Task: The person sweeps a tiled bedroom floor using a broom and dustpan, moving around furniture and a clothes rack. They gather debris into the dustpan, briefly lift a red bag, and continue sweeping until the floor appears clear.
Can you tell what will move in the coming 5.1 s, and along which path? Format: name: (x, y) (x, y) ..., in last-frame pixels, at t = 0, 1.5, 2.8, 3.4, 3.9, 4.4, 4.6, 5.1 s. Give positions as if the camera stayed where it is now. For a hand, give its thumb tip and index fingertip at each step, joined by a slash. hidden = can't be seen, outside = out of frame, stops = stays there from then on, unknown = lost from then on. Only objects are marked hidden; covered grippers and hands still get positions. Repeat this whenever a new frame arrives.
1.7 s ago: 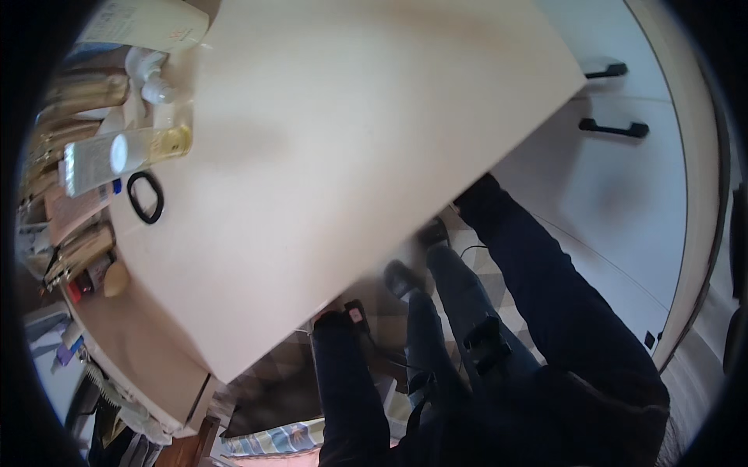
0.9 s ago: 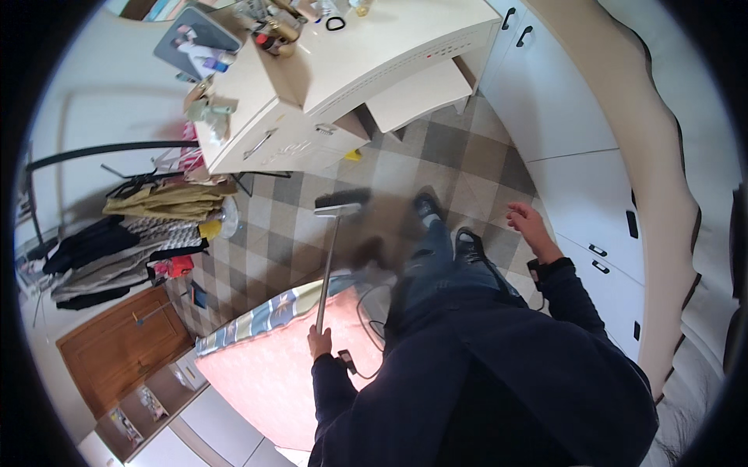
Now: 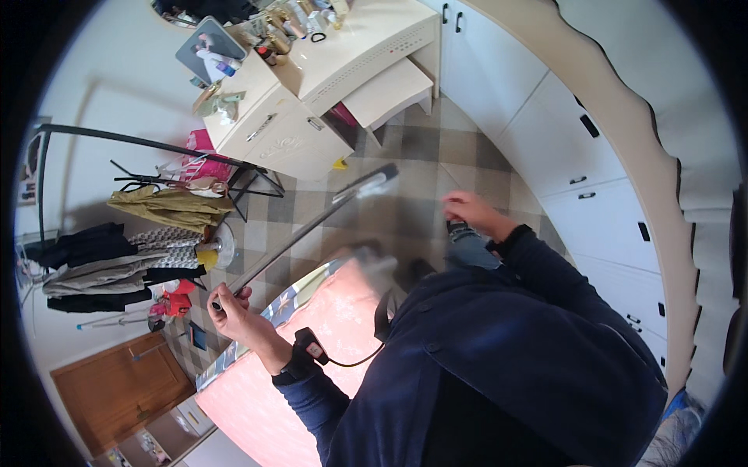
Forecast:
broom with metal handle: (318, 219) (522, 168) (508, 159) (473, 132) (454, 150) (419, 170) (405, 169) (352, 191)
crumpled white tissue: (372, 191) (372, 191) (372, 191) (372, 191) (372, 191) (383, 168) (356, 189) (347, 194)
left hand: (225, 280)/(227, 281) (345, 260)/(340, 252) (360, 269)/(355, 262) (349, 304)/(343, 297) (353, 303)/(352, 302) (355, 301)/(358, 303) (343, 292)/(345, 292) (317, 292)/(319, 292)
right hand: (447, 205)/(440, 203) (536, 188)/(533, 195) (515, 189)/(514, 190) (486, 161)/(483, 160) (496, 173)/(491, 171) (448, 184)/(450, 185) (440, 173)/(440, 173) (367, 191)/(370, 191)

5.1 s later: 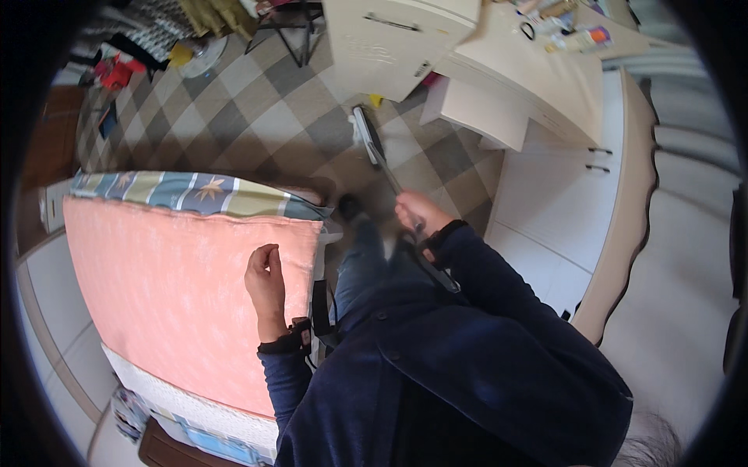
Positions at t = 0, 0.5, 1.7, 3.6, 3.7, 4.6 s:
broom with metal handle: (382, 163) (350, 127) (406, 157) (296, 126) (292, 128) (211, 113)
crumpled white tissue: (355, 128) (275, 127) (275, 127) (275, 127) (275, 127) (248, 124)
left hand: (275, 252)/(275, 250) (256, 269)/(258, 268) (434, 308)/(432, 306) (355, 321)/(357, 317) (352, 325)/(354, 321) (252, 279)/(257, 277)
right hand: (402, 195)/(405, 197) (377, 153)/(380, 153) (455, 116)/(442, 118) (330, 117)/(331, 118) (322, 120)/(324, 121) (236, 102)/(239, 101)

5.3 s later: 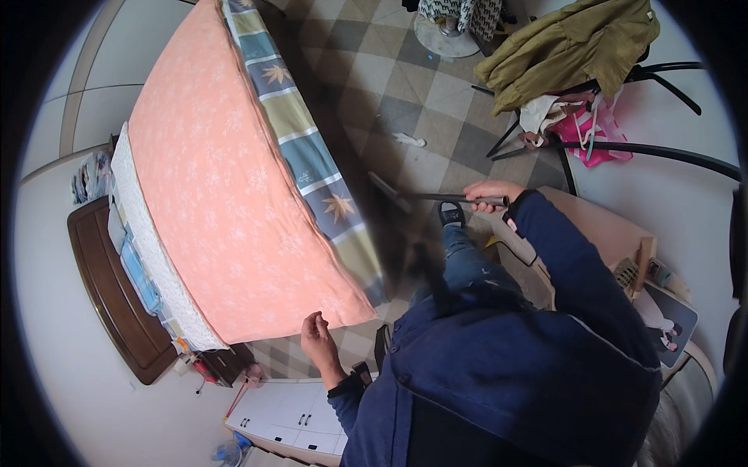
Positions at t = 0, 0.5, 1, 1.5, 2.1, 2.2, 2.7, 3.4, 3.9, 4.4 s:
broom with metal handle: (425, 196) (419, 155) (420, 148) (414, 153) (383, 108) (380, 95) (377, 53) (368, 87) (379, 78) (405, 113)
small grayish scrap of litter: hidden hidden hidden hidden hidden hidden hidden (355, 59) (361, 50) (367, 41)
left hand: (318, 316)/(319, 314) (301, 294)/(304, 292) (299, 270)/(303, 270) (342, 236)/(343, 236) (365, 202)/(365, 200) (367, 199)/(366, 198) (368, 183)/(367, 182) (319, 225)/(320, 225) (296, 252)/(300, 251) (288, 210)/(291, 208)
right hand: (467, 197)/(470, 199) (480, 177)/(483, 169) (492, 115)/(488, 110) (446, 116)/(442, 118) (434, 81)/(428, 80) (433, 74)/(426, 72) (455, 49)/(452, 45) (458, 105)/(446, 93) (448, 83)/(440, 83) (482, 106)/(472, 105)

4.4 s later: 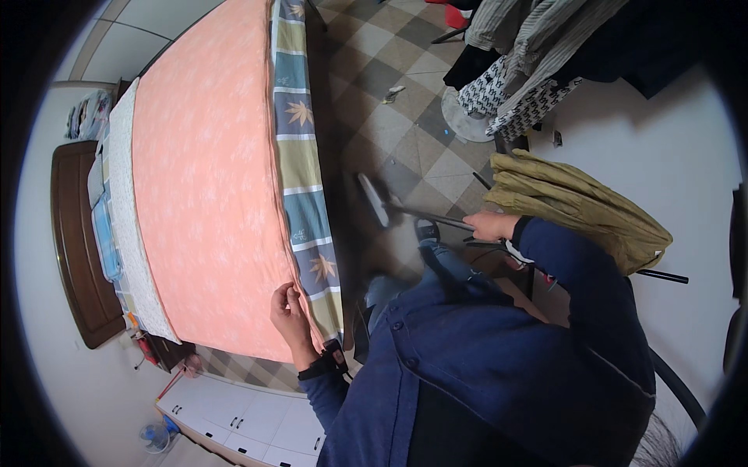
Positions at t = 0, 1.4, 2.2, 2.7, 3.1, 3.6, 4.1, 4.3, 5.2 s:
broom with metal handle: (409, 212) (421, 276) (460, 245) (439, 253) (469, 324) (522, 318) (536, 305) (525, 301) (506, 305)
crumpled white tissue: (396, 204) (422, 104) stops
left hand: (290, 289)/(292, 286) (251, 197)/(257, 195) (266, 203)/(271, 202) (290, 193)/(295, 193) (367, 178)/(369, 177) (365, 191)/(367, 189) (369, 198)/(370, 195) (389, 194)/(389, 192) (596, 273)/(599, 273)
right hand: (478, 230)/(469, 224) (418, 312)/(421, 309) (454, 269)/(455, 274) (440, 309)/(439, 304) (439, 365)/(441, 361) (501, 324)/(498, 325) (520, 298)/(519, 297) (492, 298)/(492, 294) (463, 320)/(457, 318)

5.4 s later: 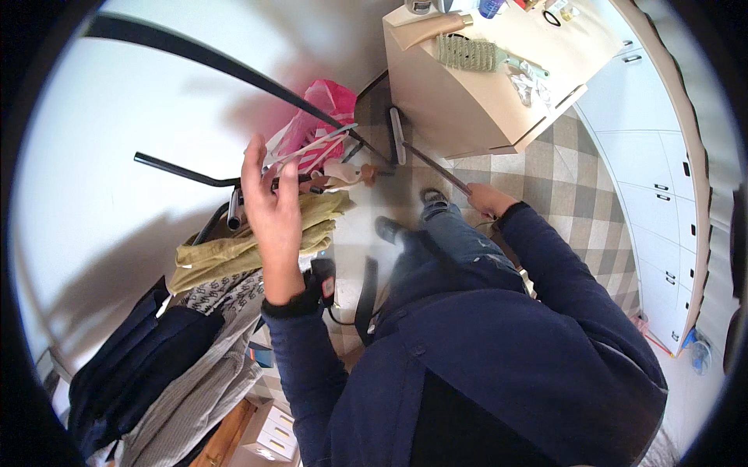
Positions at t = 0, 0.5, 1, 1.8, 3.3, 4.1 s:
broom with metal handle: (421, 156) (420, 126) (419, 125) (433, 150) (432, 271) (376, 246)
left hand: (287, 164)/(254, 139) (262, 80)/(258, 82) (270, 113)/(262, 111) (242, 95)/(239, 91) (275, 224)/(275, 201) (299, 249)/(308, 235)
right hand: (472, 199)/(471, 198) (466, 190)/(461, 175) (467, 188)/(462, 176) (481, 209)/(478, 203) (418, 339)/(426, 324) (372, 322)/(379, 311)

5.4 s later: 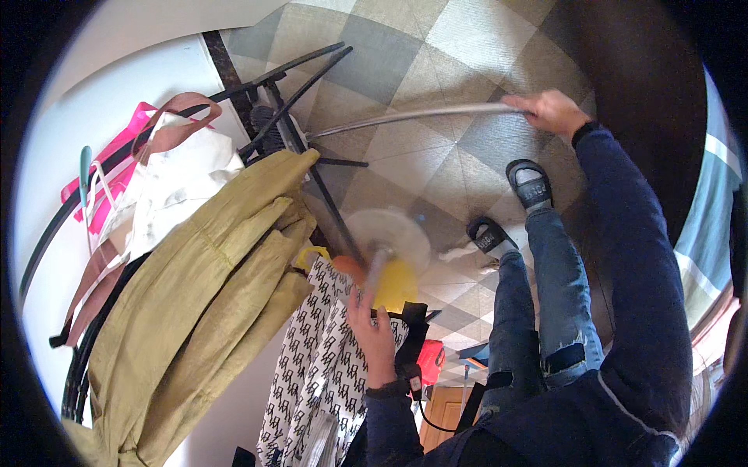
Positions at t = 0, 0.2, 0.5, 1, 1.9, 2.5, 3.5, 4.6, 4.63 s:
broom with metal handle: (374, 120) (370, 99) (370, 102) (373, 128) (408, 151) (488, 229) (517, 360) (458, 360) (462, 366)
left hand: (382, 309)/(371, 290) (397, 300)/(389, 283) (405, 302)/(395, 284) (406, 330)/(396, 310) (385, 392)/(368, 375) outside outside outside outside
right hand: (529, 114)/(505, 98) (509, 73)/(480, 59) (534, 93)/(497, 75) (588, 156)/(553, 124) (596, 238)/(582, 195) (646, 366)/(658, 298) (669, 368)/(665, 362) (582, 377)/(576, 356) (585, 383)/(578, 361)

